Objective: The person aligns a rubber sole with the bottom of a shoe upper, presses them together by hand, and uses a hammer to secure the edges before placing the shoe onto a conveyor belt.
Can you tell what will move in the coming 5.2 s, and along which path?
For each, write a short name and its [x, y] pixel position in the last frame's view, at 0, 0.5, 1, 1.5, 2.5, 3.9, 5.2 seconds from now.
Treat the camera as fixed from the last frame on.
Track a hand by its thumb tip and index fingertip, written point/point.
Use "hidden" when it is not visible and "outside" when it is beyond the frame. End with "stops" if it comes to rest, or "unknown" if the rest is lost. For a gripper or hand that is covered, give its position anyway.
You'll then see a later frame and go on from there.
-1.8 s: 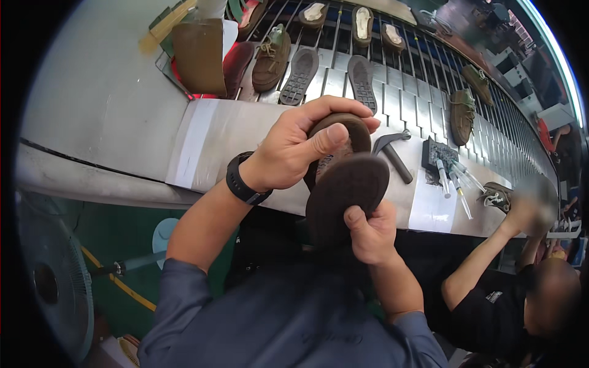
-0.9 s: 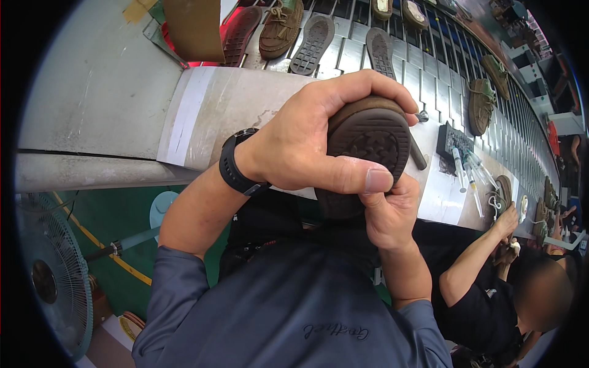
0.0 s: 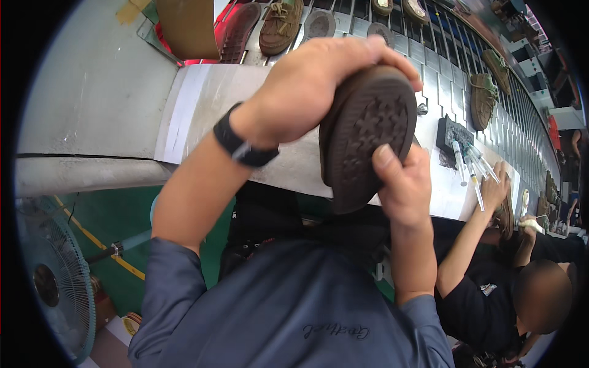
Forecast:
brown moccasin shoe upper: [335, 124] [350, 117] [343, 127] [318, 127] [282, 145] [304, 153] [316, 153]
dark rubber sole: [370, 140] [393, 117] [389, 117] [358, 137] [263, 176] [289, 187] [305, 188]
left hand: [378, 40]/[410, 69] [375, 23]/[412, 46] [387, 28]/[411, 45] [348, 88]/[366, 58] [243, 156]/[249, 134] [261, 180]/[259, 167] [284, 177]/[273, 170]
right hand: [378, 144]/[355, 133] [407, 100]/[381, 90] [400, 100]/[383, 86] [379, 140]/[360, 117] [273, 185]/[291, 183] [300, 189]/[312, 184] [305, 181]/[321, 180]

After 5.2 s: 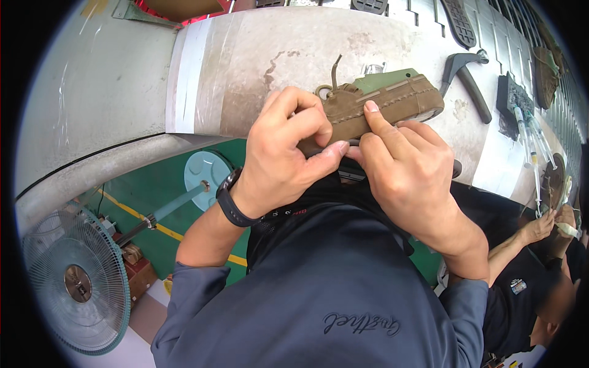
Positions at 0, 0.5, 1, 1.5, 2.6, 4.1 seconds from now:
brown moccasin shoe upper: [373, 110] [363, 108] [362, 37] [380, 56] [386, 70] [336, 49]
dark rubber sole: [359, 156] [382, 157] [407, 108] [420, 110] [413, 104] [375, 34]
left hand: [330, 142]/[316, 134] [428, 85]/[426, 41] [379, 103]/outside [425, 173]/outside [425, 111]/[434, 19] unknown
right hand: [358, 147]/[381, 148] [447, 179]/[463, 163] [356, 117]/[446, 105] [373, 115]/[450, 109] [364, 128]/[410, 119] [371, 38]/outside

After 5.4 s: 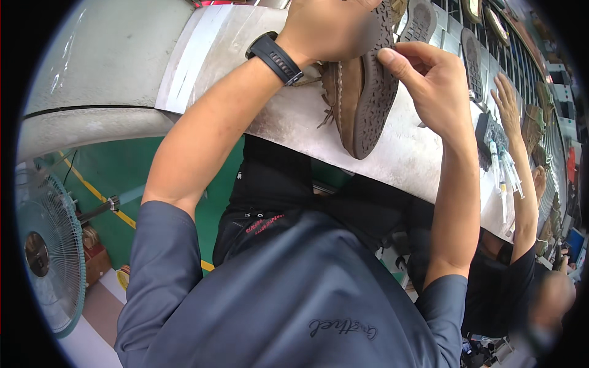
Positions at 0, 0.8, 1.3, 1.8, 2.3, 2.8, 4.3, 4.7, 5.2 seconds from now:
brown moccasin shoe upper: [348, 87] [346, 88] [346, 90] [344, 91] [346, 89] [388, 7] [311, 100] [311, 105] [346, 95]
dark rubber sole: [377, 85] [375, 90] [374, 89] [370, 87] [373, 87] [393, 51] [311, 129] [311, 131] [360, 111]
left hand: outside outside outside/[364, 2] outside/[362, 4] outside/[361, 6] [414, 44]/outside [276, 139]/[253, 96] [297, 147]/[284, 106] [336, 146]/[320, 100]
right hand: [381, 52]/[391, 49] [370, 59]/[392, 56] [371, 73]/[391, 57] [363, 81]/[388, 59] [358, 100]/[391, 58] [374, 68]/[420, 43] [319, 136]/[320, 107] [321, 129]/[324, 122] [405, 50]/[400, 35]

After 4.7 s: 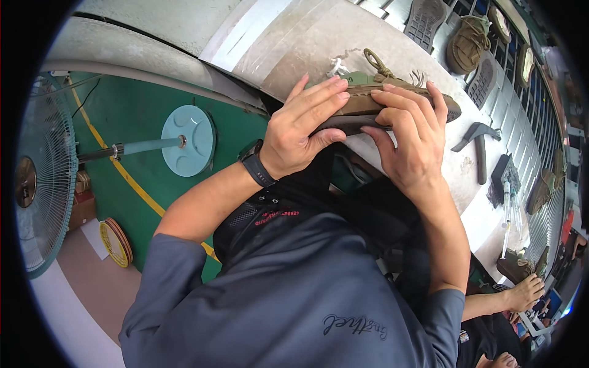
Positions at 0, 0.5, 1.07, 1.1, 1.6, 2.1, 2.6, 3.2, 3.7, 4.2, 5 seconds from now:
brown moccasin shoe upper: [373, 98] [404, 100] [407, 94] [407, 94] [407, 95] [406, 98] [408, 98] [412, 97] [417, 99] stops
dark rubber sole: [366, 122] [412, 117] [415, 112] [415, 112] [415, 113] [411, 117] [411, 113] [424, 108] [425, 109] [424, 109] [403, 127]
left hand: [348, 134]/[347, 91] [381, 144]/[381, 97] [382, 141]/[409, 66] [382, 141]/[409, 66] [387, 142]/[410, 67] [388, 141]/[409, 67] [389, 142]/[409, 69] [392, 147]/[410, 69] [387, 149]/[414, 69] [384, 146]/[413, 68] [397, 147]/[414, 75]
right hand: [373, 123]/[382, 117] [461, 77]/[459, 64] [440, 47]/[439, 51] [440, 48]/[439, 51] [426, 59]/[447, 47] [423, 63]/[458, 55] [432, 61]/[465, 68] [412, 111]/[423, 128] [395, 129]/[397, 146] [388, 138]/[393, 145] [412, 68]/[432, 53]

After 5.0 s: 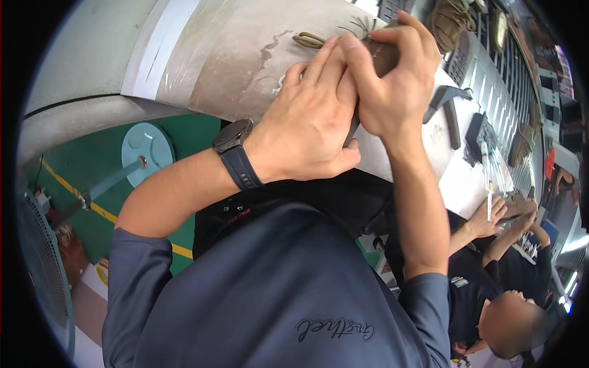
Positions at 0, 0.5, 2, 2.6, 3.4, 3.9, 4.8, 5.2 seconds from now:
brown moccasin shoe upper: [368, 74] [363, 88] [369, 91] [372, 102] [477, 107] [468, 157] [373, 146] [363, 150]
dark rubber sole: [357, 115] [378, 97] [384, 103] [389, 107] [487, 133] [443, 140] [388, 151] [376, 147]
black cobbler's hammer: [448, 106] [441, 99] [470, 38] [415, 195] [522, 209] [515, 264] [451, 242] [462, 233]
left hand: [354, 136]/[362, 51] [390, 114]/[375, 22] [384, 116]/[383, 34] [401, 82]/[380, 36] [465, 150]/[544, 44] [470, 190]/[530, 152] [367, 181]/[426, 148] [362, 181]/[414, 150]
right hand: [358, 42]/[382, 20] [451, 85]/[463, 73] [450, 18]/[436, 14] [396, 170]/[409, 149] [524, 198]/[532, 166] [507, 272]/[533, 231] [453, 238]/[454, 219] [464, 226]/[460, 209]

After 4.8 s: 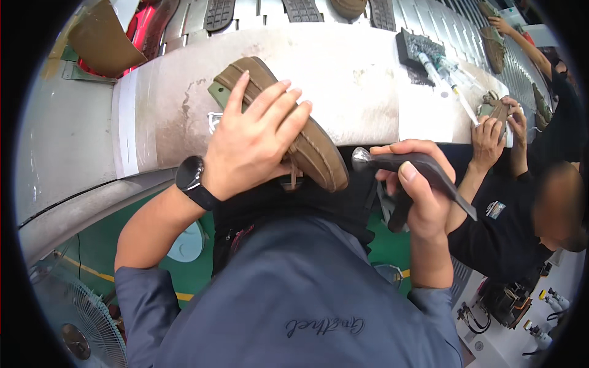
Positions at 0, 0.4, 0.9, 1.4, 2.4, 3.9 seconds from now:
brown moccasin shoe upper: [290, 129] [286, 135] [272, 130] [272, 130] outside [210, 0]
dark rubber sole: [316, 124] [304, 125] [294, 123] [299, 122] outside outside
black cobbler's hammer: [412, 173] [412, 153] [355, 105] [323, 47] [355, 72] [355, 72]
left hand: [289, 162]/[307, 98] [287, 164]/[296, 108] [283, 137]/[285, 129] [284, 141]/[288, 137] outside [271, 136]/[254, 96]
right hand: [403, 167]/[395, 145] [399, 144]/[387, 129] [313, 114]/[317, 108] [291, 52]/[287, 51] [369, 41]/[363, 14] outside

